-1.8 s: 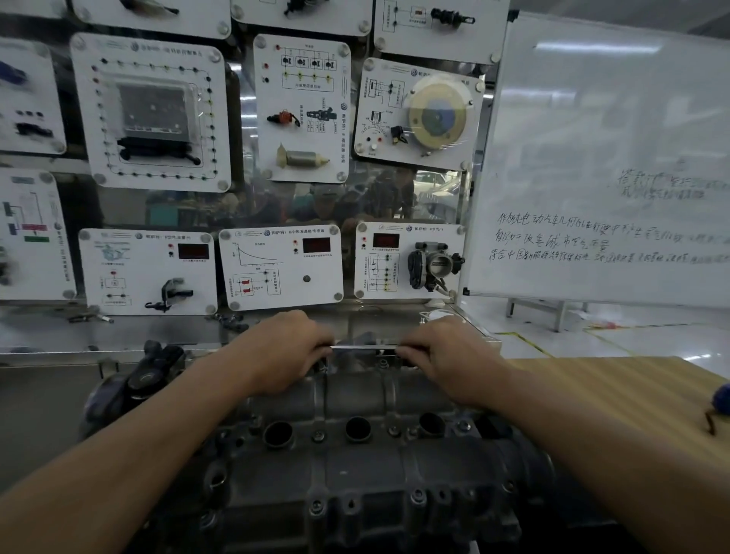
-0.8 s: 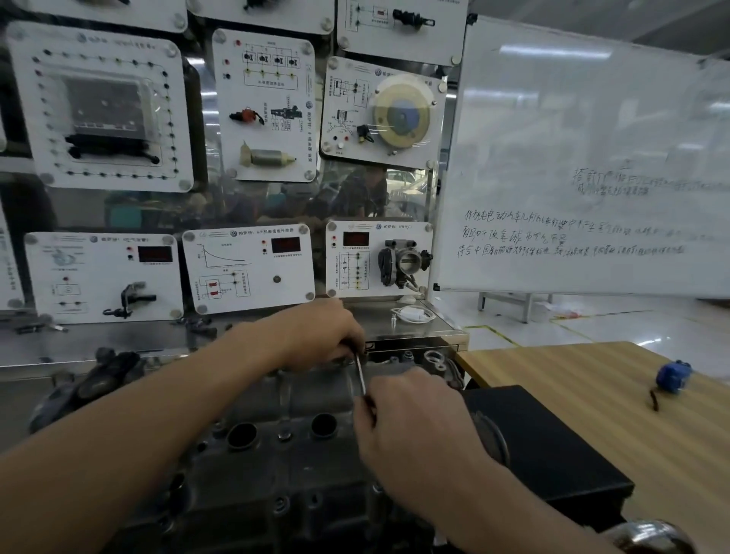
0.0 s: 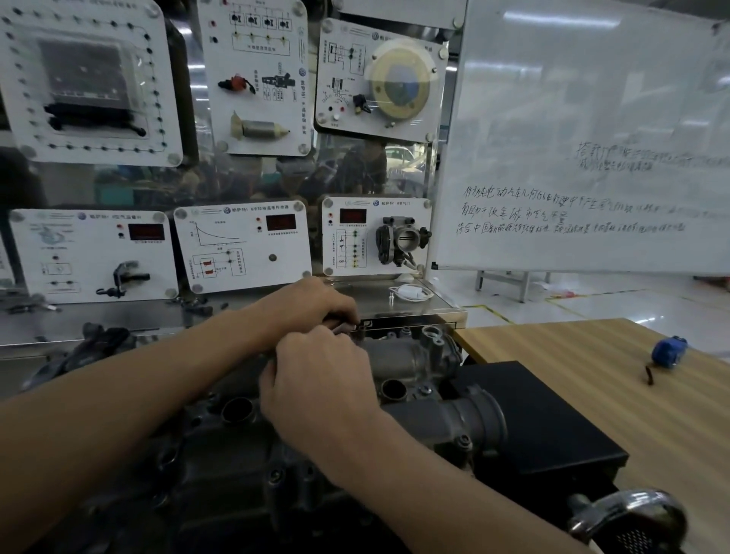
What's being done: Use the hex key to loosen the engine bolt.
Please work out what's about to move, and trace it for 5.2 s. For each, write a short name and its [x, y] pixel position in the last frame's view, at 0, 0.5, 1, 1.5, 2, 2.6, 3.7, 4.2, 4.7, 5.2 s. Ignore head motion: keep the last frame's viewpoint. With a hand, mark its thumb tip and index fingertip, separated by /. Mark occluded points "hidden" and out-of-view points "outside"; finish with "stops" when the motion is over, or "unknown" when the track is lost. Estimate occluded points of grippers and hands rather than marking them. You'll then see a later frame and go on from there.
silver L-shaped hex key: [338, 328] [384, 344] [379, 321] [385, 318] [388, 318] [366, 303] [336, 301] [398, 267] [413, 343] [399, 337]
left hand: [345, 325]/[357, 322] [350, 327]/[360, 325] [353, 327]/[359, 323] [374, 315]/[348, 330] [374, 315]/[352, 332] [365, 298]/[351, 316] [345, 303]/[350, 308] [386, 265]/[378, 278] [399, 309]/[415, 314] [400, 307]/[419, 321]
right hand: [266, 354]/[286, 371] [396, 359]/[413, 382] [412, 318]/[404, 322] [405, 318]/[416, 322] [401, 317]/[412, 320] [376, 290]/[371, 294] [336, 288]/[330, 290] [406, 265]/[420, 265] [406, 356]/[413, 369] [369, 357]/[397, 380]

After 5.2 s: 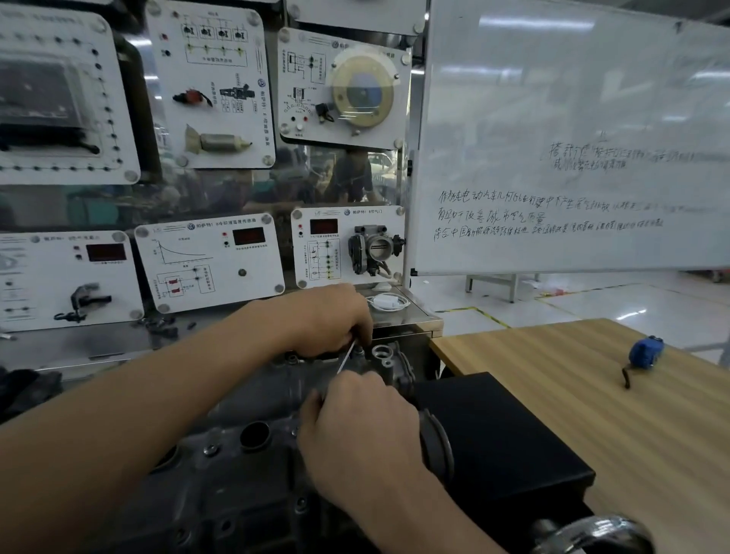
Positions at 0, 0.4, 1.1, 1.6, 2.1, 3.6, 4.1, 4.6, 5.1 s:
silver L-shaped hex key: [344, 360] [349, 354] [355, 373] [357, 361] [357, 361] [339, 320] [353, 303] [441, 312] [449, 345]
left hand: [352, 326]/[373, 340] [356, 331]/[381, 345] [354, 334]/[374, 331] [352, 338]/[378, 332] [368, 317]/[370, 351] [372, 334]/[354, 361] [358, 321]/[353, 345] [413, 303]/[425, 317] [433, 321]/[445, 338]
right hand: [303, 387]/[331, 412] [295, 390]/[319, 399] [335, 395]/[358, 410] [337, 382]/[359, 417] [338, 376]/[362, 403] [309, 292]/[292, 294] [362, 275]/[353, 276] [466, 326]/[471, 332] [458, 369]/[490, 387]

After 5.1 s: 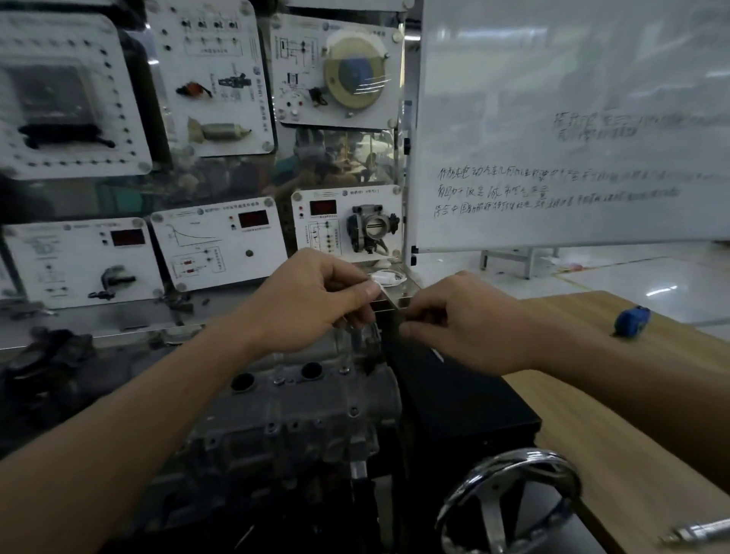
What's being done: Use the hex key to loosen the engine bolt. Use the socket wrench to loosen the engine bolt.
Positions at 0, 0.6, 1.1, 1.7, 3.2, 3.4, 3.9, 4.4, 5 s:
silver L-shaped hex key: [395, 307] outside outside outside hidden hidden hidden hidden hidden
chrome socket wrench extension bar: [701, 532] [701, 532] outside [718, 479] [338, 297] stops
left hand: [375, 286]/[384, 300] [666, 465]/[663, 461] outside/[716, 502] [718, 494]/[686, 483] [345, 301]/[342, 287] [344, 302]/[344, 287] [344, 316]/[355, 299] [356, 323]/[356, 316] [348, 312]/[356, 300]
right hand: [397, 326]/[420, 339] outside outside outside [323, 266]/[336, 287] [324, 266]/[335, 288] [327, 264]/[330, 283] [312, 264]/[339, 281] [316, 265]/[333, 280]

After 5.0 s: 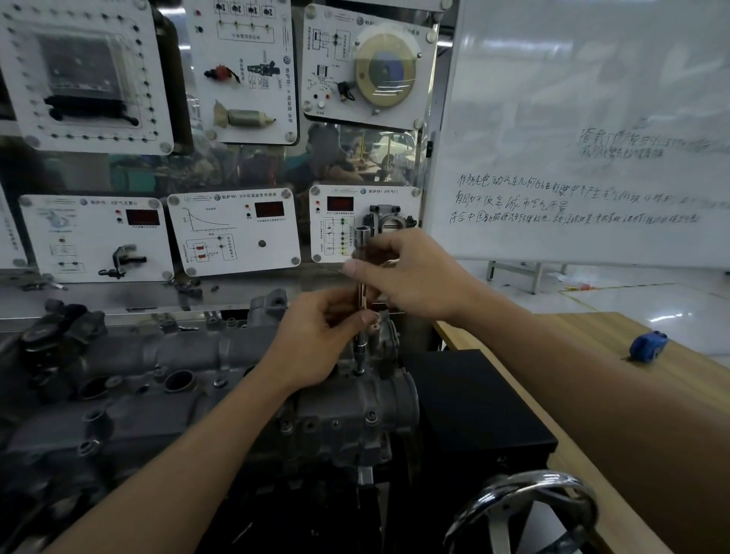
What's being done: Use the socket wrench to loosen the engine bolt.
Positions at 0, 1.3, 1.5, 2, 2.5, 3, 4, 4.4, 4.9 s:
chrome socket wrench extension bar: [362, 300] [368, 299] [371, 297] [367, 300] [367, 301] [369, 298] [362, 301] [369, 307] [313, 285]
left hand: [370, 312]/[380, 301] [378, 319]/[368, 307] [386, 317]/[387, 289] [379, 318]/[391, 298] [378, 317]/[390, 307] [386, 315]/[382, 313] [384, 328]/[391, 298] [386, 327]/[389, 318] [337, 309]/[342, 302]
right hand: [344, 261]/[359, 278] [343, 285]/[380, 268] [360, 276]/[389, 263] [365, 273]/[377, 263] [354, 287]/[383, 268] [350, 273]/[384, 263] [368, 281]/[372, 259] [367, 293]/[372, 266] [285, 258]/[316, 244]

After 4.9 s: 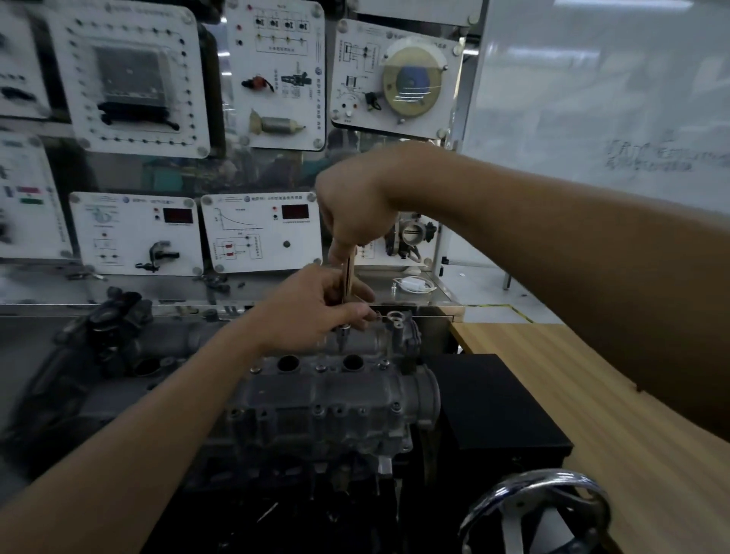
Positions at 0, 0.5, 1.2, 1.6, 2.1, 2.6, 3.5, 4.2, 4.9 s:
chrome socket wrench extension bar: [347, 283] [321, 302] [324, 301] [321, 298] [325, 296] [329, 302] [326, 301] [327, 303] [260, 278]
left hand: [367, 306]/[372, 300] [341, 321]/[345, 322] [330, 317]/[346, 302] [334, 306]/[342, 292] [350, 304]/[325, 308] [303, 305]/[312, 309] [341, 313]/[333, 304] [339, 314]/[342, 302] [284, 297]/[266, 294]
right hand: [323, 257]/[350, 246] [299, 280]/[327, 265] [325, 287]/[328, 275] [325, 285]/[335, 268] [309, 271]/[348, 267] [316, 271]/[355, 259] [316, 283]/[335, 266] [318, 280]/[328, 264] [234, 252]/[265, 244]

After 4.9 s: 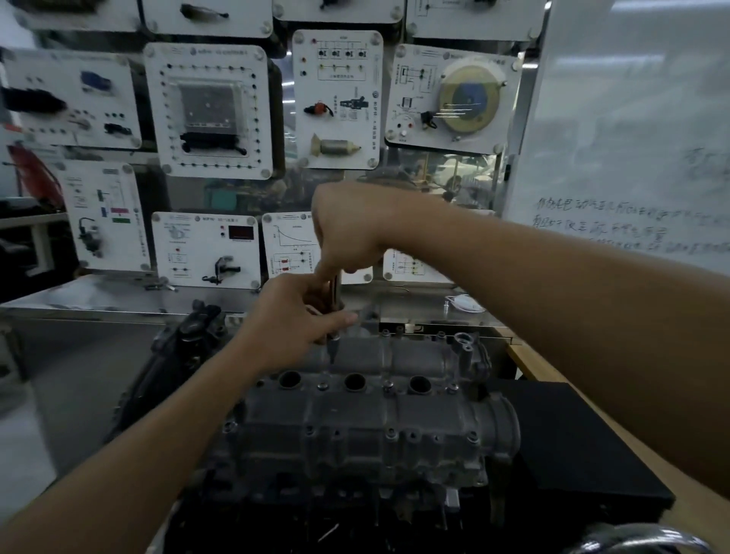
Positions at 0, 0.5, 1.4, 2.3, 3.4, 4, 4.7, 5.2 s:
chrome socket wrench extension bar: [335, 297] [315, 314] [321, 313] [314, 319] [326, 317] [320, 316] [318, 313] [324, 319]
left hand: [358, 316]/[340, 313] [340, 330]/[321, 331] [338, 339]/[328, 326] [317, 292]/[314, 268] [319, 225]/[366, 253] [318, 282]/[357, 291] [352, 313]/[342, 314] [336, 330]/[333, 323]
right hand: [313, 271]/[342, 264] [292, 266]/[320, 290] [310, 280]/[315, 256] [313, 295]/[305, 271] [351, 218]/[330, 232] [372, 230]/[347, 237] [300, 274]/[321, 280] [296, 271]/[320, 277]

